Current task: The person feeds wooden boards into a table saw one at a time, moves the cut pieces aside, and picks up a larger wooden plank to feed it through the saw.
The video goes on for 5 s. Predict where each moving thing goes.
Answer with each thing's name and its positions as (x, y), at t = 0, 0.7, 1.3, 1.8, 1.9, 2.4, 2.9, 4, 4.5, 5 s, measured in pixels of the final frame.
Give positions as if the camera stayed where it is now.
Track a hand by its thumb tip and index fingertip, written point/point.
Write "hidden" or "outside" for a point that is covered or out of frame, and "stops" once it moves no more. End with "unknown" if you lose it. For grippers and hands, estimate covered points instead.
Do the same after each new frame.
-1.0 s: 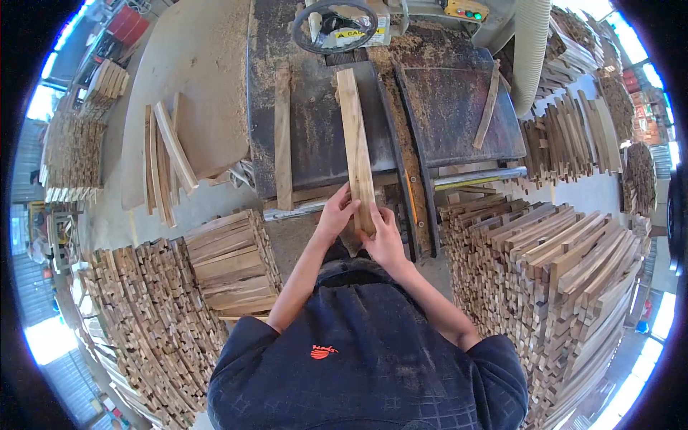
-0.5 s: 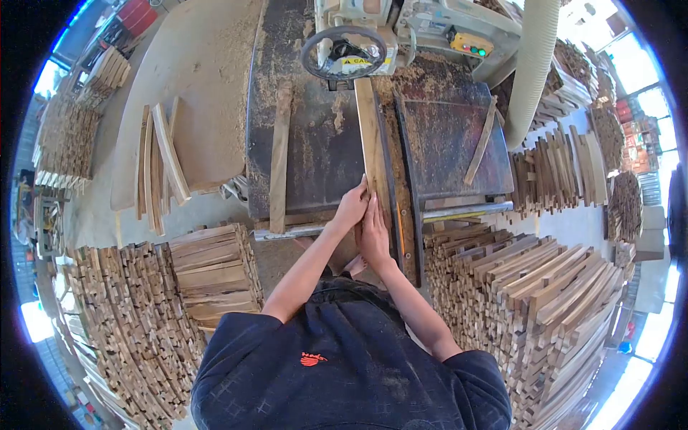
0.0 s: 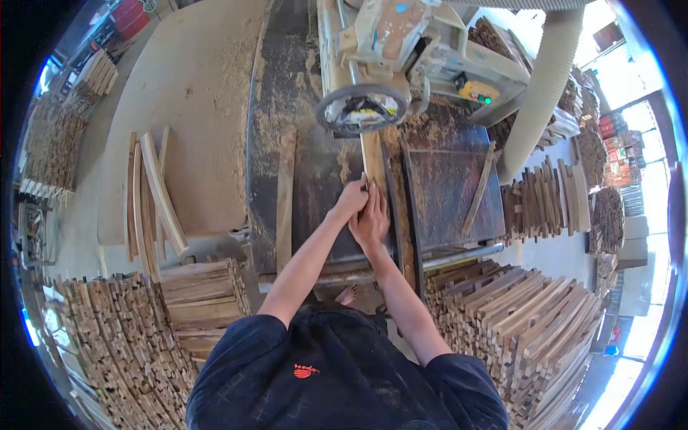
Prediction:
light wooden board: (373, 163) (373, 166) (376, 189) (378, 210) (379, 211) (380, 215) (379, 213) (379, 214) (382, 216) (377, 213)
left hand: (366, 190)/(364, 176) (369, 192)/(365, 176) (270, 199)/(266, 192) (270, 220)/(261, 209) stops
right hand: (354, 207)/(376, 183) (350, 210)/(375, 185) (354, 259)/(375, 235) (378, 274)/(393, 249) (379, 273)/(395, 248) (374, 273)/(392, 250) (375, 273)/(392, 251) (373, 272)/(392, 251) (377, 272)/(394, 251) (384, 267)/(395, 248)

